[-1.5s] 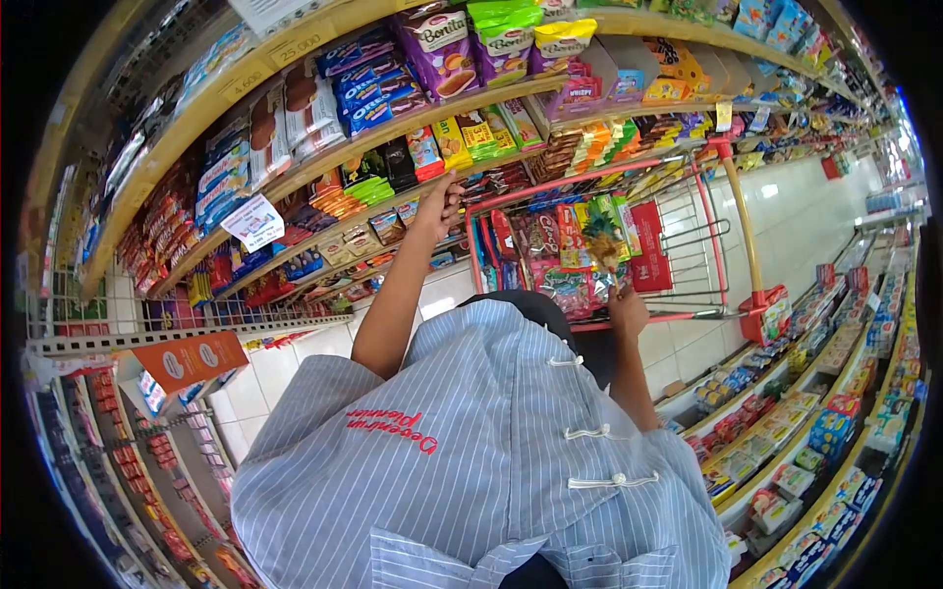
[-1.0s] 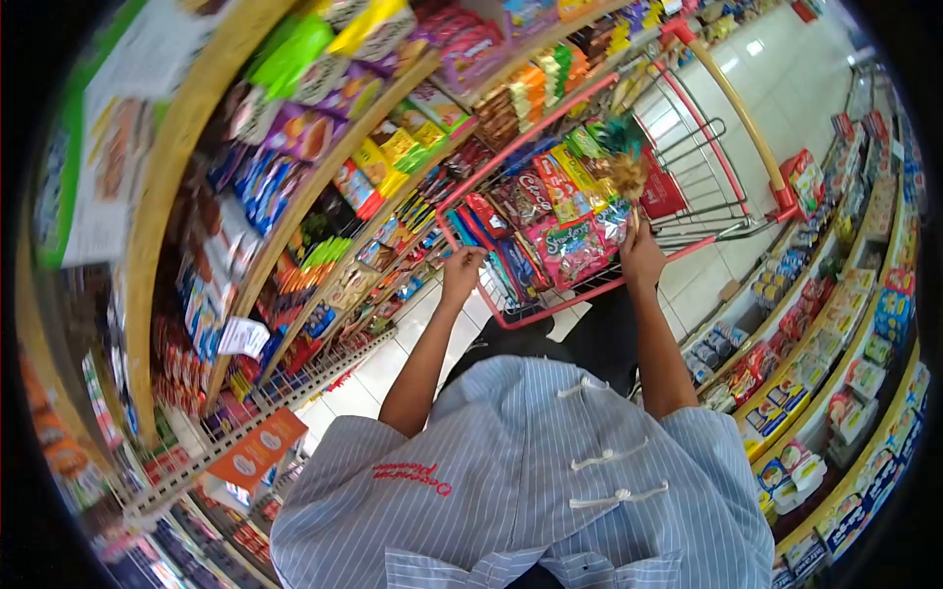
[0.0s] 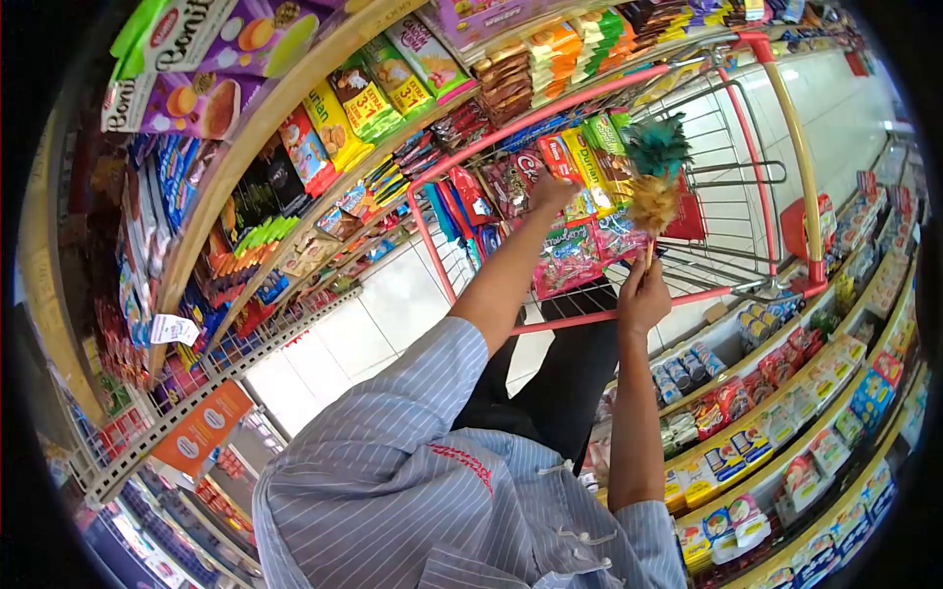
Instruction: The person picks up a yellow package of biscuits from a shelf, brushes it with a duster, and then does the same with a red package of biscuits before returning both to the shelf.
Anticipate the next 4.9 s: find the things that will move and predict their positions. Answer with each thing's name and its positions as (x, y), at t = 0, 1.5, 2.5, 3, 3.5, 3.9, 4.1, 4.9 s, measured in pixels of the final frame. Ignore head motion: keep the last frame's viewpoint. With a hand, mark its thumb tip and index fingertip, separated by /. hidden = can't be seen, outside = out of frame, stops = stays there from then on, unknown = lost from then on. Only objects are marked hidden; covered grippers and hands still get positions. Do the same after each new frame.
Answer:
green and tan feather duster: (654, 188) (642, 194) (429, 316) (466, 293) (475, 305) (525, 225) (503, 203) (479, 286)
red and yellow biscuit package: (564, 175) (361, 264) (435, 209) (454, 236) (466, 232) (466, 273) (450, 284) (447, 234)
left hand: (579, 187)/(548, 176) (304, 284)/(343, 253) (351, 234)/(380, 212) (387, 254)/(432, 255) (414, 283)/(446, 240) (406, 240)/(453, 236) (390, 270)/(440, 238) (386, 265)/(439, 224)
right hand: (639, 253)/(642, 272) (646, 257)/(639, 262) (539, 338)/(538, 344) (571, 319)/(567, 329) (580, 315)/(575, 329) (617, 298)/(604, 316) (605, 287)/(592, 297) (581, 331)/(576, 330)

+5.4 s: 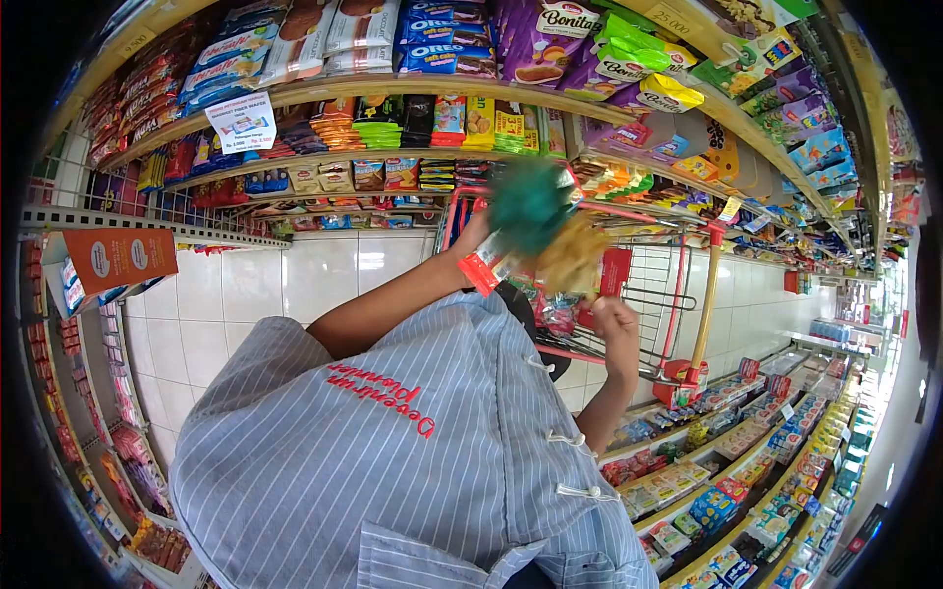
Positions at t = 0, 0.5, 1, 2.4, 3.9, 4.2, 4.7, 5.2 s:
green and tan feather duster: (556, 241) (597, 232) (577, 226) (598, 219) (541, 269) stops
red and yellow biscuit package: (516, 236) (528, 231) (527, 241) (498, 214) (447, 142) (446, 138) (448, 118) (450, 117)
left hand: (501, 206)/(532, 212) (518, 203)/(548, 217) (524, 216)/(544, 218) (485, 182)/(519, 186) (424, 162)/(437, 164) (447, 175)/(447, 175) (447, 146)/(448, 145) (445, 149)/(446, 149)
right hand: (602, 298)/(592, 303) (614, 300)/(602, 304) (609, 297)/(600, 301) (611, 290)/(599, 298) (560, 313)/(553, 320) stops

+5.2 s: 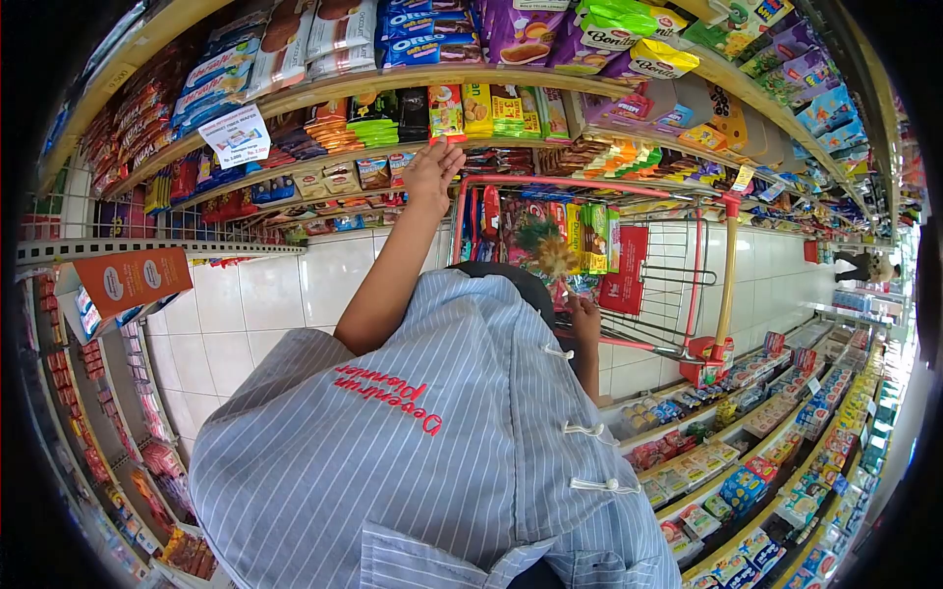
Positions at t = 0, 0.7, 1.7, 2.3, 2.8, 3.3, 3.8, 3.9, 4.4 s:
green and tan feather duster: (551, 255) (550, 255) (554, 253) (634, 249) (640, 263) (620, 253) (606, 250) (600, 251) (601, 256)
red and blue biscuit package: (558, 234) (558, 234) (558, 234) (558, 234) (558, 234) (561, 239) (503, 285) (477, 298) (429, 253)
left hand: (443, 139)/(444, 140) (442, 133)/(439, 135) (440, 137)/(438, 141) (457, 232)/(459, 233) (572, 264)/(560, 246) (570, 252)/(562, 235) (508, 311)/(511, 301) (487, 327)/(489, 310) (433, 308)/(424, 258)
right hand: (572, 295)/(568, 305) (571, 295)/(568, 305) (574, 296)/(571, 303) (621, 297)/(625, 305) (625, 301)/(625, 311) (616, 302)/(618, 312) (608, 302)/(611, 307) stops

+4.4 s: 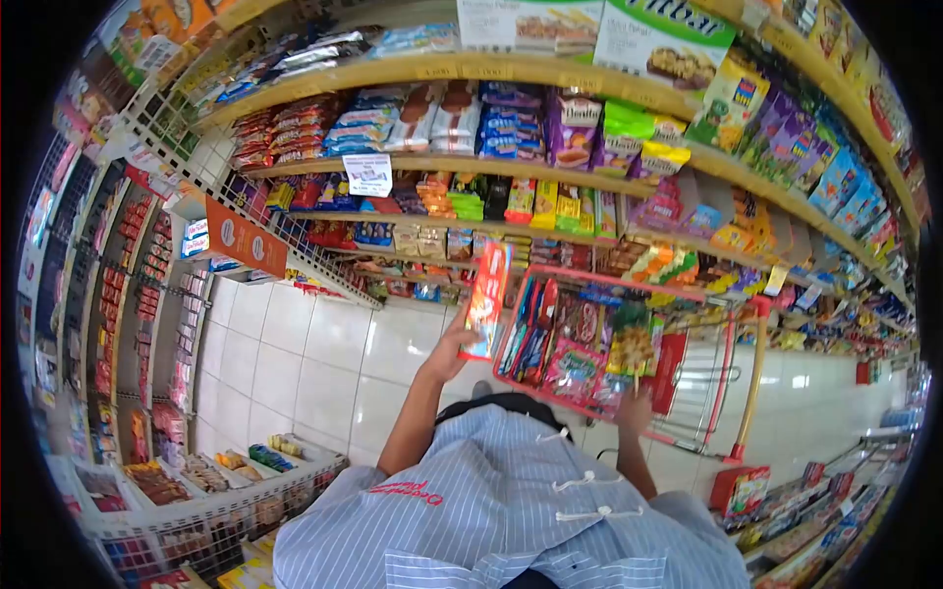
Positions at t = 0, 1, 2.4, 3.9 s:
green and tan feather duster: (634, 346) (618, 345) (595, 310) (545, 382)
red and blue biscuit package: (486, 299) (536, 323) (563, 328) (549, 305)
left hand: (478, 336)/(481, 302) (528, 313)/(540, 313) (559, 300)/(582, 307) (545, 302)/(560, 307)
right hand: (631, 387)/(636, 394) (624, 388)/(627, 395) (638, 351)/(640, 366) (616, 373)/(622, 386)

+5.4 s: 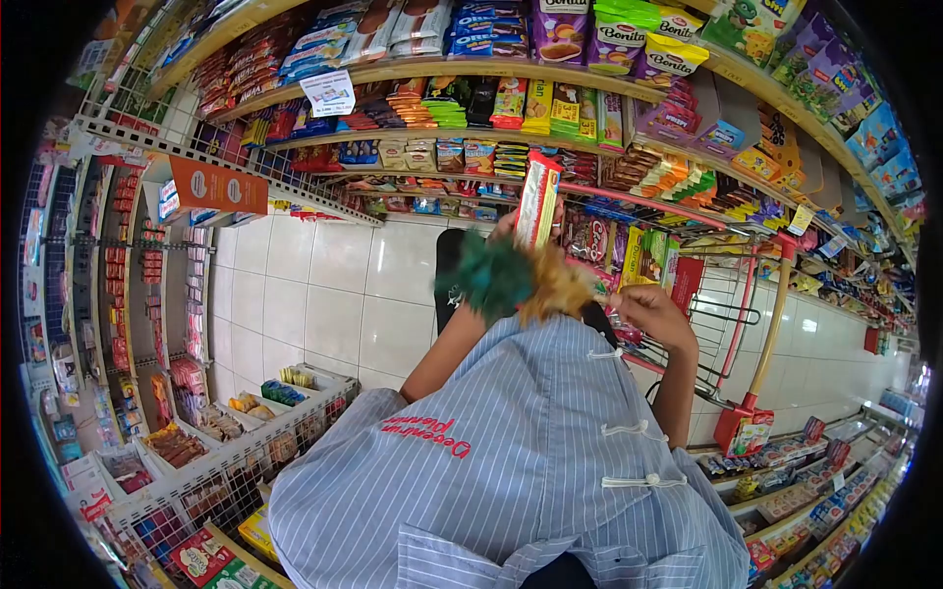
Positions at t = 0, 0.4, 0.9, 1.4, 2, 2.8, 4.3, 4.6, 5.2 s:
green and tan feather duster: (538, 281) (589, 197) (598, 188) (595, 177) (673, 165) (637, 169) (681, 270) (686, 272) (688, 274)
red and blue biscuit package: (536, 211) (529, 247) (535, 245) (530, 241) (529, 233) (566, 219) (517, 96) stops
left hand: (508, 209)/(544, 207) (509, 212)/(544, 208) (521, 217)/(547, 215) (528, 210)/(550, 212) (528, 215)/(545, 214) (560, 243)/(568, 225) (528, 113)/(514, 78) (532, 112)/(518, 77) (526, 104)/(513, 72)
right hand: (615, 297)/(623, 319) (644, 254)/(644, 279) (642, 255)/(637, 276) (639, 247)/(632, 270) (645, 243)/(638, 266) (578, 262)/(589, 254) (676, 327)/(679, 332) stops

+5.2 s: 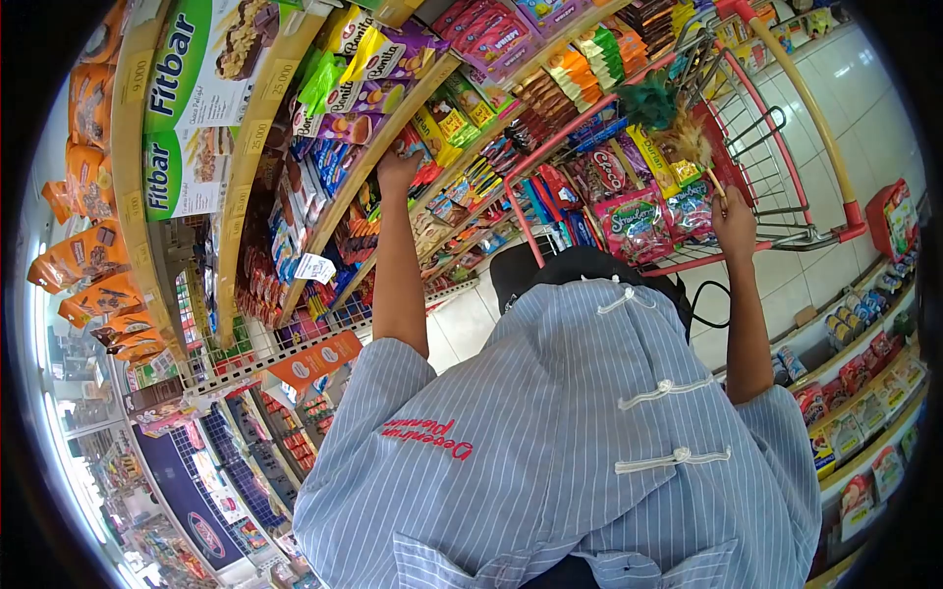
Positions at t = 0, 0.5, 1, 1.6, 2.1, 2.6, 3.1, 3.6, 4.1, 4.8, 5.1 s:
green and tan feather duster: (678, 137) (677, 135) (678, 133) (678, 134) (679, 133) (683, 125) (673, 142) (670, 158) (665, 161) (656, 189) (649, 190)
red-rimmed wire shopping cart: (651, 171) (651, 171) (651, 171) (651, 171) (651, 171) (651, 171) (657, 189) (649, 207) (652, 209) (660, 229) (656, 225)
left hand: (423, 151)/(395, 139) (424, 150)/(397, 141) (429, 150)/(394, 141) (422, 147)/(395, 143) (420, 148)/(396, 145) (502, 202)/(475, 180) (535, 227)/(514, 223) (537, 233)/(531, 237) (537, 251)/(529, 253) (544, 288)/(541, 290) (550, 289)/(547, 300)
right hand: (719, 195)/(727, 200) (718, 196)/(725, 198) (719, 196)/(725, 196) (718, 195)/(726, 200) (717, 195)/(724, 199) (714, 189)/(724, 198) (710, 199)/(717, 199) (705, 204)/(713, 206) (702, 208)/(710, 212) (702, 227)/(709, 228) (699, 225)/(705, 224)

